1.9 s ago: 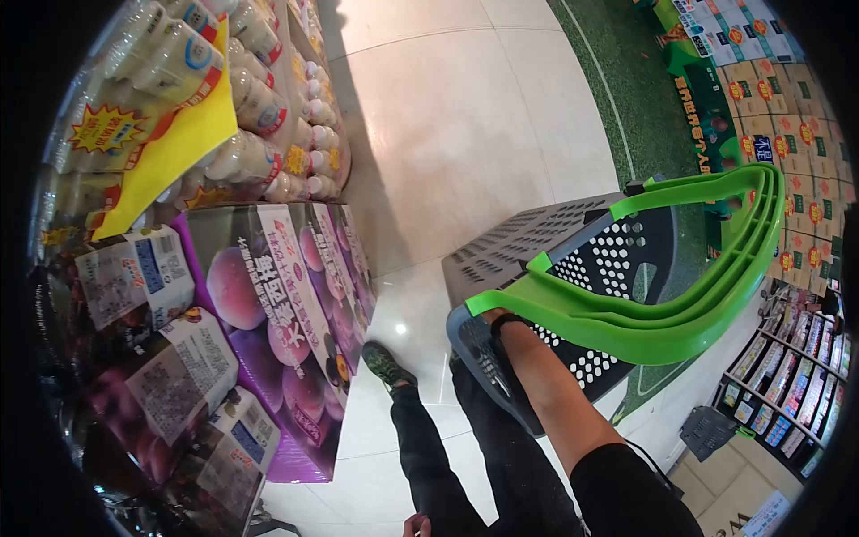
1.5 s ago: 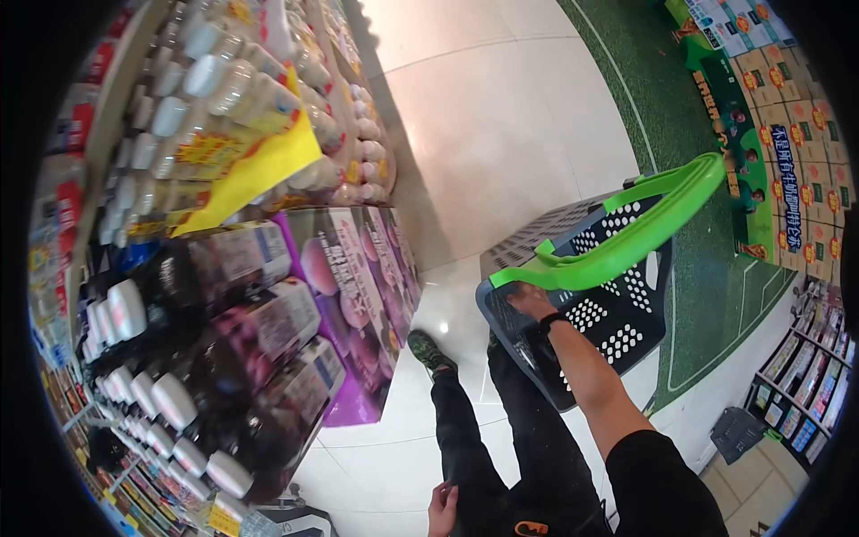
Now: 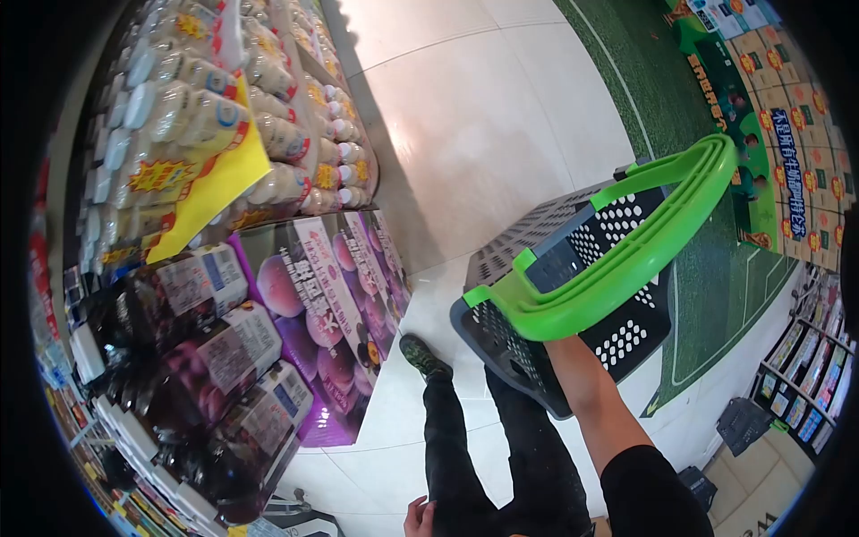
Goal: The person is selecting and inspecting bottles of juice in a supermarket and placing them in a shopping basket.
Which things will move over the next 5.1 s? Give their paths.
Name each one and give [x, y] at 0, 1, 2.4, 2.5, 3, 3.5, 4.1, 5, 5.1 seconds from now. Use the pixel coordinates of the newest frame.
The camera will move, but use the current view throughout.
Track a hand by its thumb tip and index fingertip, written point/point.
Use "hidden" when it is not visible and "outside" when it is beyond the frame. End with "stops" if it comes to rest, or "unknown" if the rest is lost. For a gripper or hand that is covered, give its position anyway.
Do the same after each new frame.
mulberry juice bottle: [248, 443] [248, 443] [291, 485] [312, 525] hidden hidden hidden hidden hidden
left hand: [429, 507]/[426, 497] outside outside outside unknown

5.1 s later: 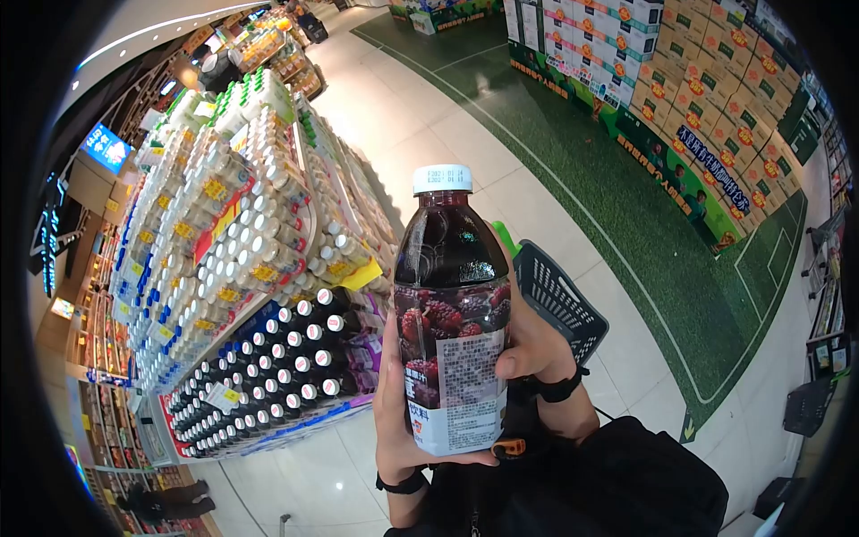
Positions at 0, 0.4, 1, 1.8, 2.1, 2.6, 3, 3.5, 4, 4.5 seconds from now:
mulberry juice bottle: [452, 317] [457, 325] [466, 334] [471, 339] [473, 342] [474, 346] [472, 346] [471, 338] [474, 335] [492, 318]
left hand: [490, 463]/[383, 347] [496, 468]/[390, 347] [498, 468]/[396, 358] [507, 472]/[405, 352] [508, 474]/[409, 353] [505, 473]/[403, 362] [503, 473]/[407, 358] [504, 464]/[399, 354] [504, 466]/[413, 348] [502, 458]/[417, 339]
right hand: [500, 367]/[476, 215] [504, 378]/[487, 218] [522, 388]/[489, 226] [522, 389]/[501, 228] [523, 389]/[500, 233] [526, 396]/[501, 235] [516, 392]/[499, 235] [519, 387]/[499, 231] [518, 381]/[501, 227] [533, 365]/[494, 239]

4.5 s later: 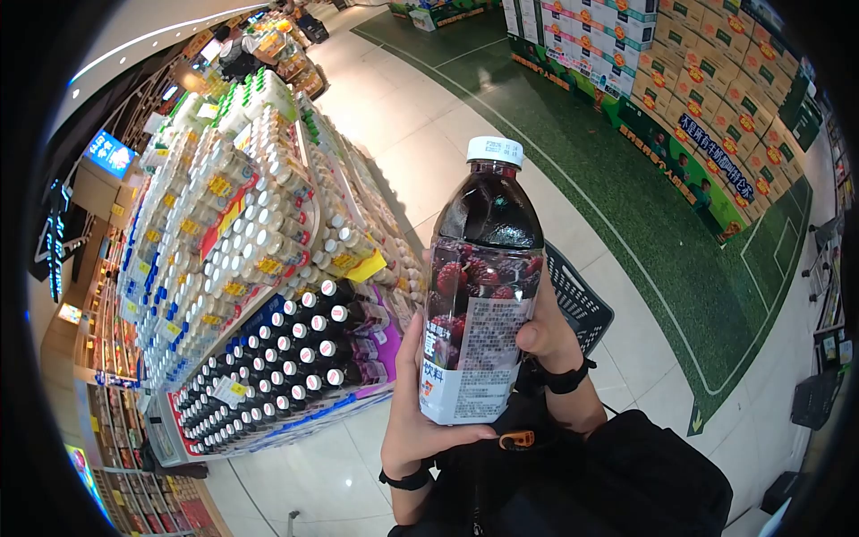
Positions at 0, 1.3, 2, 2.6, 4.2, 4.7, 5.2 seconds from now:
left hand: [495, 434]/[410, 314] [499, 426]/[420, 314] [499, 422]/[428, 315] [496, 426]/[426, 318] unknown

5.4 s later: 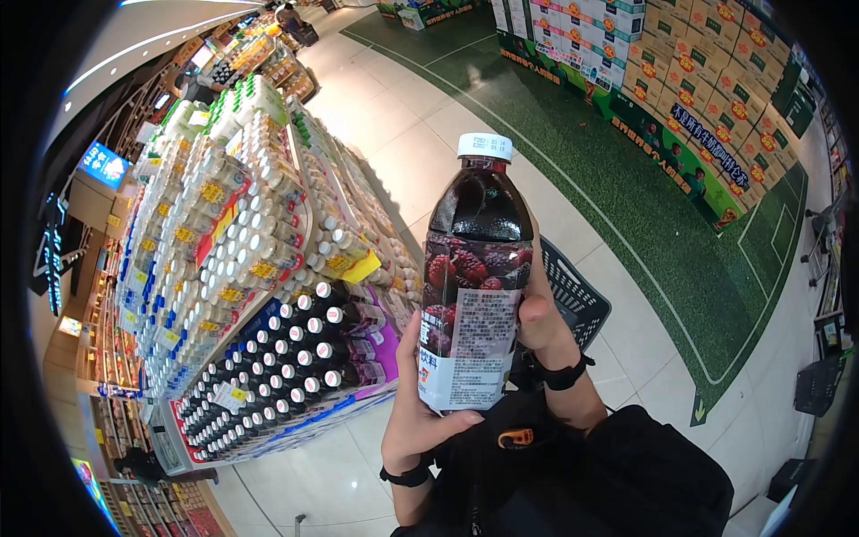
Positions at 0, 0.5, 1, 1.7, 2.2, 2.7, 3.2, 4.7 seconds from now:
mulberry juice bottle: [475, 279] [476, 285] [477, 290] [452, 301] [449, 304] [471, 313] [448, 297] [460, 303]

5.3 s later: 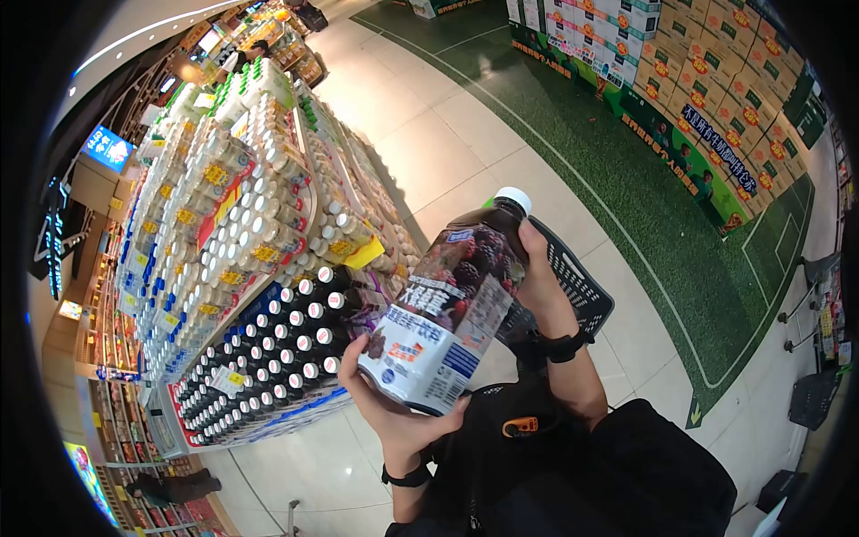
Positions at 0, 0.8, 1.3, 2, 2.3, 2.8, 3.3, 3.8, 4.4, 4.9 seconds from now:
mulberry juice bottle: [447, 309] [449, 317] [441, 318] [509, 279] [565, 278] [537, 279] [514, 299] [519, 332] [501, 313] [481, 293]
left hand: [468, 394]/[359, 335] [452, 406]/[356, 335] [474, 417]/[339, 333] [466, 351]/[446, 322] [459, 409]/[454, 406] [466, 415]/[456, 419] [459, 426]/[452, 432] [464, 426]/[455, 432] [467, 433]/[456, 438] [439, 401]/[439, 408]
right hand: [525, 213]/[480, 213] [514, 213]/[496, 220] [498, 215]/[473, 225] [509, 261]/[520, 237] [570, 289]/[583, 268] [553, 278]/[563, 265] [517, 294]/[520, 285] [513, 304]/[515, 297] [512, 308]/[515, 304] [516, 282]/[519, 286]

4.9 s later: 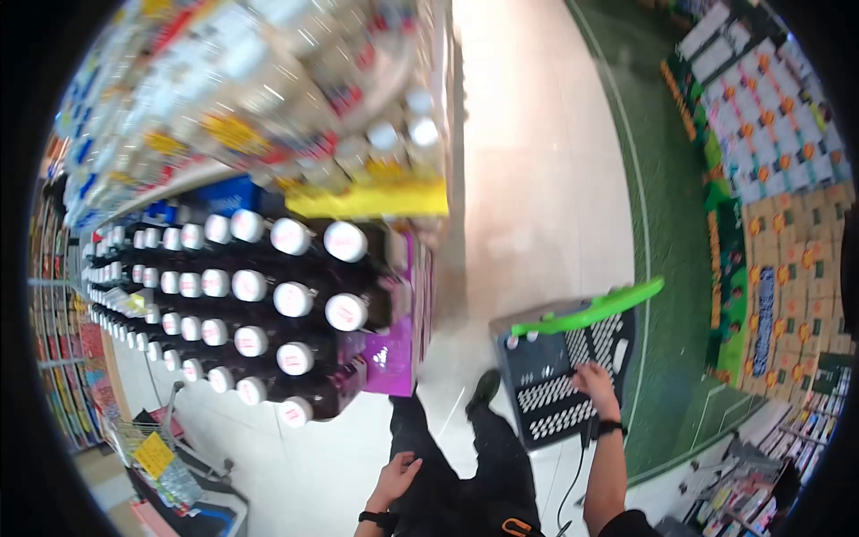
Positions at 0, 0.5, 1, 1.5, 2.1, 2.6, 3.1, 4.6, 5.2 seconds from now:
prune juice bottle: [366, 307] [366, 307] [360, 316] [383, 391] outside [757, 511] [710, 519] outside [683, 529]
left hand: [419, 459]/[409, 455] [334, 498]/[342, 512] outside [434, 535]/[381, 504] unknown
right hand: [581, 363]/[580, 369] [327, 356]/[322, 308] [338, 365]/[342, 329] [411, 482]/[412, 439] unknown

